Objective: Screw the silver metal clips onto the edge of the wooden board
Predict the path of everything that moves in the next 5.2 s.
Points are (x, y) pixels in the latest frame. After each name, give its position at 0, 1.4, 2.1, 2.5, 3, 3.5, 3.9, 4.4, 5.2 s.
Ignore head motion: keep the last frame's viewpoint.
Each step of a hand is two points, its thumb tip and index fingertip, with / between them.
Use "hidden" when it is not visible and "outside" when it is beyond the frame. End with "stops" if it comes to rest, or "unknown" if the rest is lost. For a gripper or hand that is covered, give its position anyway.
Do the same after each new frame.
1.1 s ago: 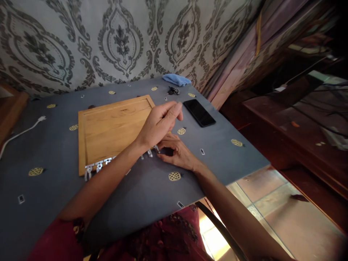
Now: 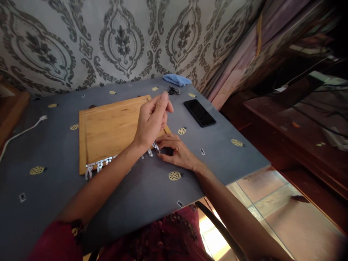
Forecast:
left hand: (169, 84)/(169, 113) (191, 98)/(179, 123) (198, 104)/(183, 122) (194, 102)/(180, 124) (185, 88)/(175, 115) (182, 101)/(173, 122) (183, 104)/(175, 123) (196, 109)/(181, 129) (178, 90)/(173, 115)

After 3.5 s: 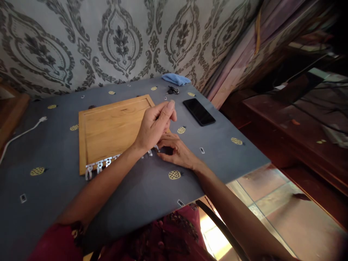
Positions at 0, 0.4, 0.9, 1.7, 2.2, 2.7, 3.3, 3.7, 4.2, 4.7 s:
small screwdriver: hidden hidden hidden (156, 135) hidden hidden (165, 115) (164, 119) hidden hidden
left hand: (180, 100)/(171, 121) (181, 103)/(174, 122) (194, 107)/(180, 128) (176, 89)/(171, 114) (178, 97)/(172, 118) (181, 101)/(173, 121) (187, 106)/(179, 118) (189, 109)/(179, 124) (187, 108)/(180, 125) (182, 102)/(177, 120)

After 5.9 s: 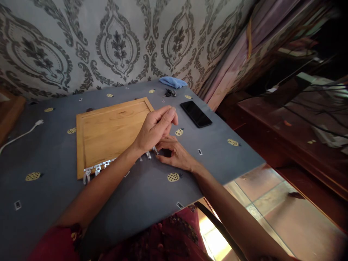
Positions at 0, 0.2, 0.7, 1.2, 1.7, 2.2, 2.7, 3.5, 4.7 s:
small screwdriver: hidden hidden hidden hidden (163, 118) (161, 113) (158, 109) (158, 112) (163, 115)
left hand: (180, 108)/(173, 125) (180, 109)/(175, 125) (183, 111)/(178, 126) (184, 112)/(177, 128) (185, 115)/(176, 126) (178, 108)/(175, 118) (176, 102)/(172, 113) (176, 104)/(172, 115) (183, 109)/(177, 119)

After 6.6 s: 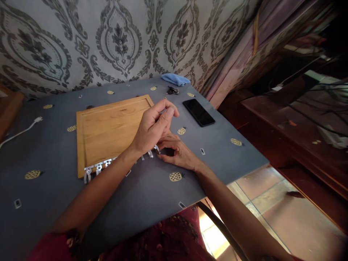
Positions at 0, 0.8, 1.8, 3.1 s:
small screwdriver: (161, 113) (173, 125) (156, 139) (112, 132)
left hand: (179, 107)/(176, 117) (197, 124)/(186, 136) (167, 92)/(170, 111) (109, 87)/(113, 103)

